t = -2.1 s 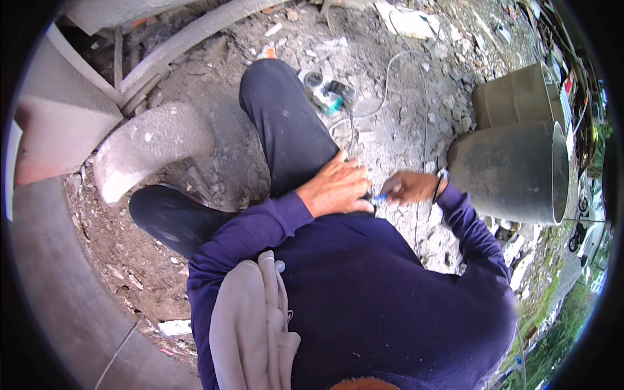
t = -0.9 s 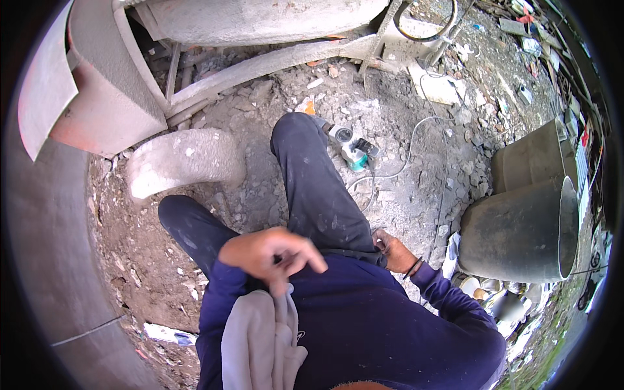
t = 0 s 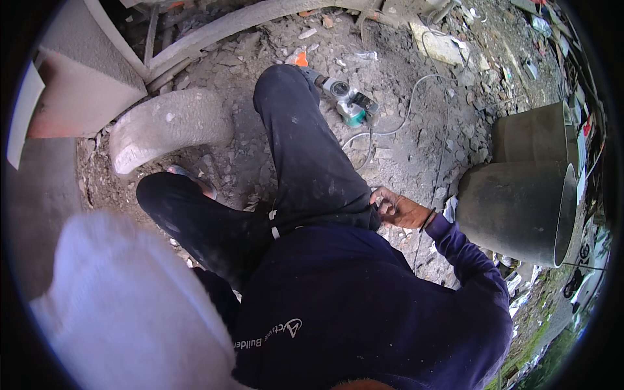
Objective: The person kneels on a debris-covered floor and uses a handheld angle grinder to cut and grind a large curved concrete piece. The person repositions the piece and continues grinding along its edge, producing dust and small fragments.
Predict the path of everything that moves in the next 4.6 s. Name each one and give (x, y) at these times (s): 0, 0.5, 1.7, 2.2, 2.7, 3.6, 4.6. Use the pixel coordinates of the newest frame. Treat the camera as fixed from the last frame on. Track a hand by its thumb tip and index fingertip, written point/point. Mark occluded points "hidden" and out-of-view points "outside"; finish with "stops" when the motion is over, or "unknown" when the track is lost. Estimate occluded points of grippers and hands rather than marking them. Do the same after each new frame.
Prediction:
teal and grey rotary hammer: (349, 101) (351, 99) (346, 99) (359, 77) (334, 49) (344, 31) (336, 38)
left hand: outside/(303, 372) (198, 175)/(195, 160) (301, 43)/(303, 55) (329, 24)/(332, 35) (313, 8)/(314, 19) outside/(311, 4) (302, 3)/(310, 10)
right hand: (382, 220)/(374, 204) (363, 126)/(376, 112) (355, 80)/(356, 86) (369, 81)/(374, 84) (335, 27)/(338, 39) outside/(335, 2) (321, 9)/(324, 16)

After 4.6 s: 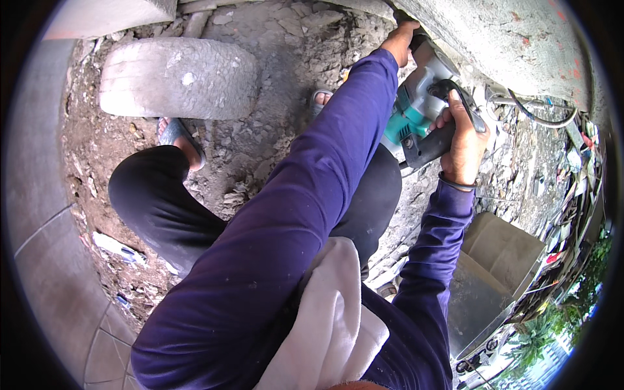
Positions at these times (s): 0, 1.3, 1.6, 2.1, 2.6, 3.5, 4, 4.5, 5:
teal and grey rotary hammer: (426, 102) (403, 74) (405, 101) (417, 123) (409, 121) (420, 101) (420, 97) stops
left hand: (414, 25)/(413, 34) (397, 13)/(396, 23) (404, 31)/(406, 41) (413, 46)/(410, 54) (408, 51)/(404, 56) (410, 24)/(411, 34) (409, 20)/(411, 30) stops
right hand: (454, 95)/(449, 104) (407, 74)/(406, 93) (408, 120)/(412, 118) (447, 150)/(436, 156) (428, 154)/(419, 162) (450, 106)/(444, 116) (449, 94)/(444, 106) (446, 93)/(442, 103) (444, 92)/(440, 100)

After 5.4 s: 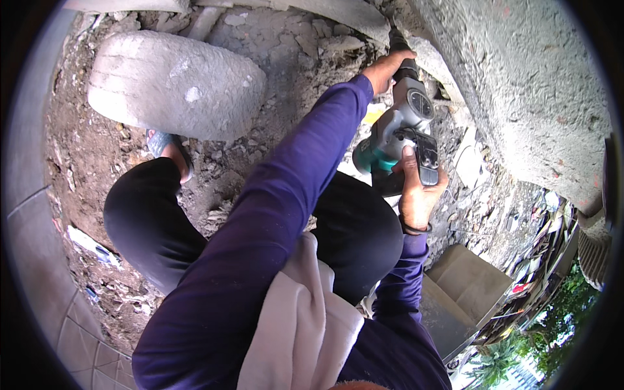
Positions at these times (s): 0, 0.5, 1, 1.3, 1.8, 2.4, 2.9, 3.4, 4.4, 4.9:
teal and grey rotary hammer: (402, 127) (421, 180) (420, 157) (416, 150) (414, 146) (393, 134) (435, 197) (437, 176) (446, 167) (444, 167)
left hand: (417, 54)/(412, 62) (426, 88)/(415, 91) (416, 60)/(415, 70) (413, 55)/(412, 64) (409, 52)/(408, 60) (400, 52)/(394, 58) (461, 129)/(450, 125) (459, 102)/(452, 108) (463, 96)/(461, 97) (460, 91)/(460, 97)
right hand: (407, 151)/(408, 155) (437, 224)/(430, 231) (444, 185)/(437, 193) (438, 178)/(435, 192) (437, 171)/(433, 185) (408, 165)/(407, 168) (452, 229)/(440, 232) (478, 189)/(470, 193) (480, 176)/(474, 183) (474, 173)/(469, 184)

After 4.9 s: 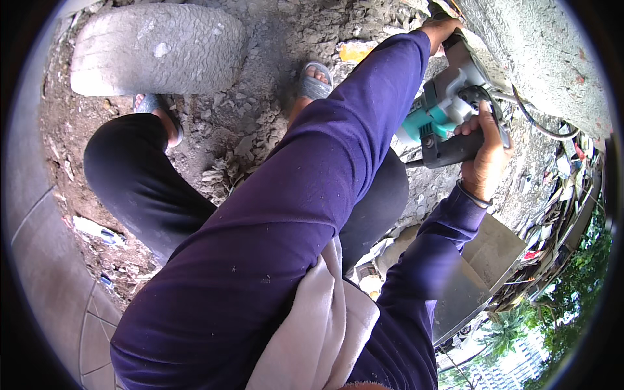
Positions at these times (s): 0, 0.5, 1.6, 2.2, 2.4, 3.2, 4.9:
teal and grey rotary hammer: (449, 102) (446, 97) (424, 121) (385, 59) (378, 51) (335, 15) (425, 83)
left hand: (460, 25)/(460, 33) (459, 27)/(456, 30) (410, 17)/(399, 24) outside outside outside (419, 30)/(420, 40)
right hand: (483, 102)/(478, 115) (474, 101)/(470, 107) (436, 171)/(438, 165) (400, 83)/(404, 90) (390, 76)/(396, 85) (297, 36)/(318, 43) (414, 109)/(423, 108)

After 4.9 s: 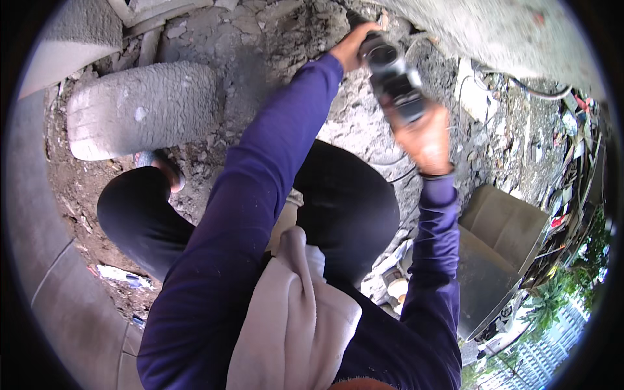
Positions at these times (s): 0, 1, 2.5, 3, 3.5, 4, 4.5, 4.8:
teal and grey rotary hammer: (392, 78) (411, 96) (403, 97) (405, 89) (384, 51) (402, 158) (398, 141) (368, 79)
left hand: (376, 24)/(381, 33) (404, 25)/(403, 35) (399, 23)/(400, 32) (398, 16)/(398, 27) outside (376, 56)/(358, 75) (133, 99)/(144, 95) (110, 96)/(117, 94)
right hand: (380, 109)/(391, 105) (402, 143)/(419, 140) (388, 141)/(405, 140) (390, 128)/(404, 125) (369, 77)/(382, 74) (422, 167)/(420, 172) (412, 123)/(413, 136) (349, 70)/(371, 72)

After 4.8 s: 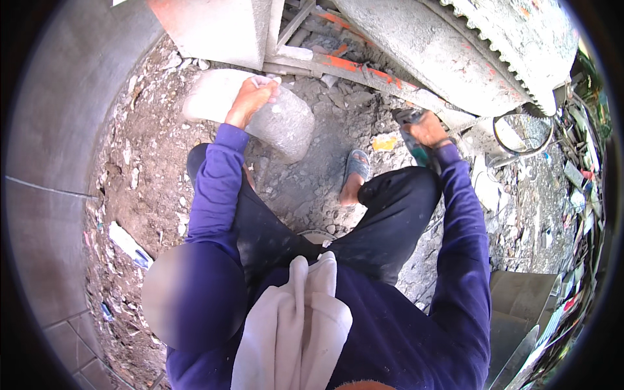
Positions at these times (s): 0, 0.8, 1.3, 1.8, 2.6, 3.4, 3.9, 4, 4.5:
teal and grey rotary hammer: (414, 135) (403, 140) (397, 138) (399, 140) (398, 163) (377, 200) (379, 162) (374, 144) (363, 124)
left hand: (280, 82)/(276, 87) (321, 107)/(315, 110) (335, 92)/(334, 95) (327, 127)/(323, 129) (353, 129)/(345, 139) (382, 152)/(384, 166) (373, 100)/(369, 109) (365, 84)/(363, 94) (349, 74)/(350, 85)
right hand: (405, 127)/(415, 132) (391, 144)/(400, 146) (387, 145)/(396, 143) (386, 151)/(391, 150) (394, 162)/(396, 167) (370, 211)/(375, 209) (394, 182)/(394, 184) (397, 152)/(394, 158) (381, 116)/(381, 122)

